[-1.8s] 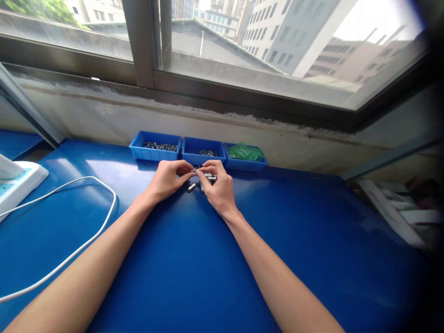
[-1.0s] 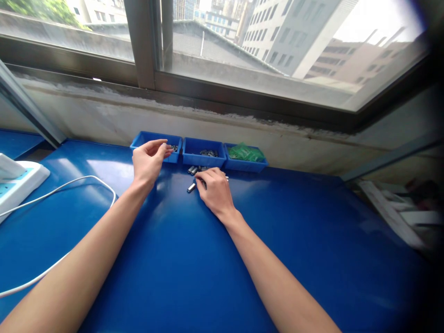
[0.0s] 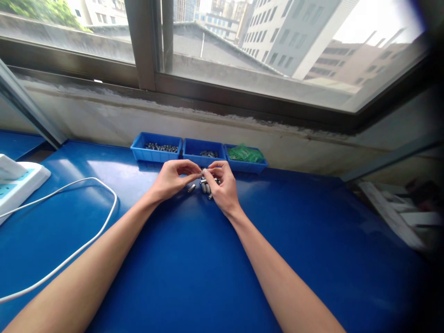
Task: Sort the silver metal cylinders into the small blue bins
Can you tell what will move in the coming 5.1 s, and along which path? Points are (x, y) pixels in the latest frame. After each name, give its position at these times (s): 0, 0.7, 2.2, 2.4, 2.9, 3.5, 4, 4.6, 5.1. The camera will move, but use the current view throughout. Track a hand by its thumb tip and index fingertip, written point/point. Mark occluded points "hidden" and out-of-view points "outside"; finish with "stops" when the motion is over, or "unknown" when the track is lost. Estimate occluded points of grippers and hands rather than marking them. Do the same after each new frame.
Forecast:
pile of silver metal cylinders: (205, 186) (205, 186) (205, 186) (208, 183) (203, 182) (202, 181) (197, 181) (194, 180) (198, 180)
short silver metal cylinder: (203, 172) (159, 140) hidden hidden hidden hidden hidden hidden hidden
short silver metal cylinder: hidden hidden hidden hidden hidden hidden hidden (189, 172) (181, 159)
left hand: (204, 176)/(202, 173) (162, 141)/(159, 139) (194, 178)/(199, 175) (197, 180)/(205, 175) (195, 179)/(204, 173) (189, 172)/(195, 170) (189, 183)/(198, 178) (190, 177)/(193, 168) (182, 155)/(185, 162)
right hand: (206, 171)/(210, 168) (208, 171)/(206, 173) (228, 176)/(220, 176) (225, 178)/(216, 175) (212, 181)/(204, 175) (211, 181)/(206, 173) (204, 183)/(198, 177) (198, 183)/(193, 176) (199, 181)/(194, 178)

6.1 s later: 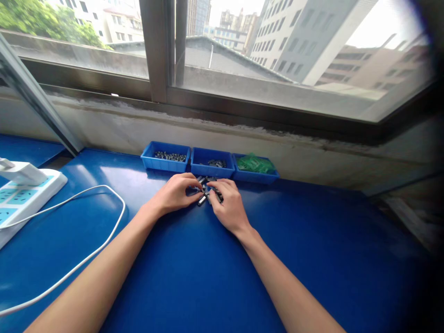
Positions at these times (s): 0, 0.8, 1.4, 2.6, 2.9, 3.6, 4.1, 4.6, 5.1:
short silver metal cylinder: (203, 190) (199, 178) hidden hidden hidden hidden hidden hidden hidden
short silver metal cylinder: hidden hidden hidden hidden (199, 184) (192, 175) (171, 153) hidden hidden
left hand: (201, 194)/(205, 191) (202, 181)/(201, 175) (193, 167)/(191, 167) (202, 195)/(208, 194) (200, 189)/(207, 182) (194, 172)/(192, 165) (176, 157)/(172, 147) (199, 180)/(205, 178) (200, 191)/(203, 191)

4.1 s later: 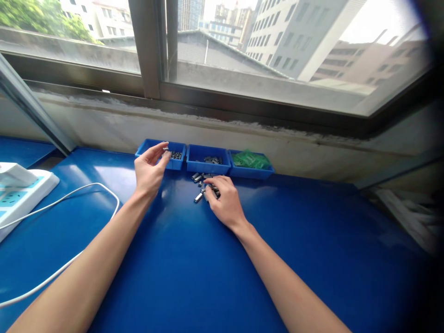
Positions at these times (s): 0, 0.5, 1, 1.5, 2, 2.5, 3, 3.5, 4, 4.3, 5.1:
short silver metal cylinder: hidden hidden (196, 185) (196, 172) (181, 158) hidden hidden hidden hidden hidden hidden
left hand: (171, 153)/(167, 143) (195, 176)/(201, 174) (197, 188)/(200, 187) (196, 176)/(198, 170) (184, 158)/(181, 158) (176, 153)/(176, 145) (197, 189)/(203, 184) (198, 188)/(205, 180) (200, 187)/(202, 190) (202, 187)/(207, 181) (207, 185)/(205, 181)
right hand: (209, 187)/(203, 184) (209, 187)/(203, 184) (211, 187)/(204, 183) (210, 187)/(204, 184) (208, 189)/(203, 186) (209, 188)/(203, 186) (214, 185)/(211, 177) (212, 186)/(207, 181) (212, 186)/(207, 181) (213, 185)/(208, 179) (220, 186)/(215, 176)

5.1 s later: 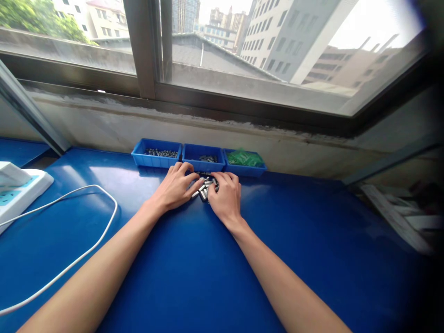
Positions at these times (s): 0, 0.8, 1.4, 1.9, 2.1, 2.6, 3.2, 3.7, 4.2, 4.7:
left hand: (202, 183)/(200, 179) (203, 188)/(205, 188) (202, 187)/(206, 181) (203, 187)/(205, 183) (203, 187)/(206, 182) (204, 189)/(206, 183) (203, 187)/(206, 181) (201, 184)/(203, 177) (188, 183)/(195, 181) (188, 184)/(192, 185)
right hand: (215, 184)/(211, 174) (211, 185)/(202, 181) (236, 181)/(224, 175) (227, 182)/(221, 177) (228, 182)/(219, 174) (220, 183)/(214, 174) (215, 186)/(206, 180) (213, 187)/(204, 182) (211, 188)/(202, 182) (210, 187)/(201, 182)

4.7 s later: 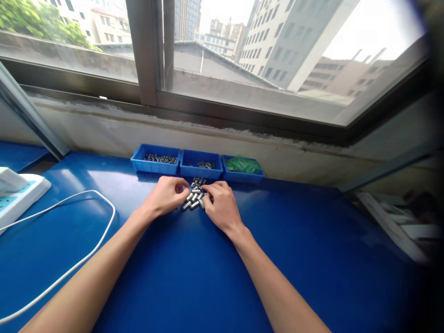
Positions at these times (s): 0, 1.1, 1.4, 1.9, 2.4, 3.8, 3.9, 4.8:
pile of silver metal cylinders: (196, 194) (199, 197) (199, 197) (199, 197) (198, 200) (205, 194) stops
left hand: (187, 190)/(191, 191) (191, 188)/(201, 179) (195, 185)/(200, 180) (196, 186)/(201, 181) (197, 186)/(195, 184) (189, 191)/(192, 180) (190, 190)/(189, 179) (195, 188)/(196, 185)
right hand: (208, 194)/(200, 188) (211, 189)/(203, 180) (208, 190)/(201, 185) (207, 190)/(199, 180) (203, 190)/(201, 181) (201, 192)/(203, 187) (202, 193)/(209, 184) (200, 194)/(200, 183)

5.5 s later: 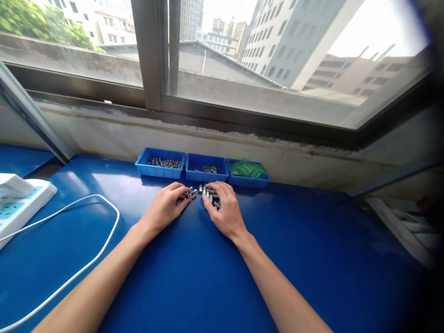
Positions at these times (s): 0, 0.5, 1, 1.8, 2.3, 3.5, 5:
left hand: (191, 199)/(194, 195) (192, 187)/(191, 185) (191, 180)/(189, 185) (183, 166)/(180, 162) (185, 194)/(191, 189) (198, 197)/(199, 194) (184, 197)/(186, 196)
right hand: (207, 196)/(206, 188) (209, 197)/(206, 189) (206, 199)/(203, 194) (203, 203)/(201, 198) (204, 202)/(199, 198) (208, 200)/(200, 197) (208, 201)/(201, 202)

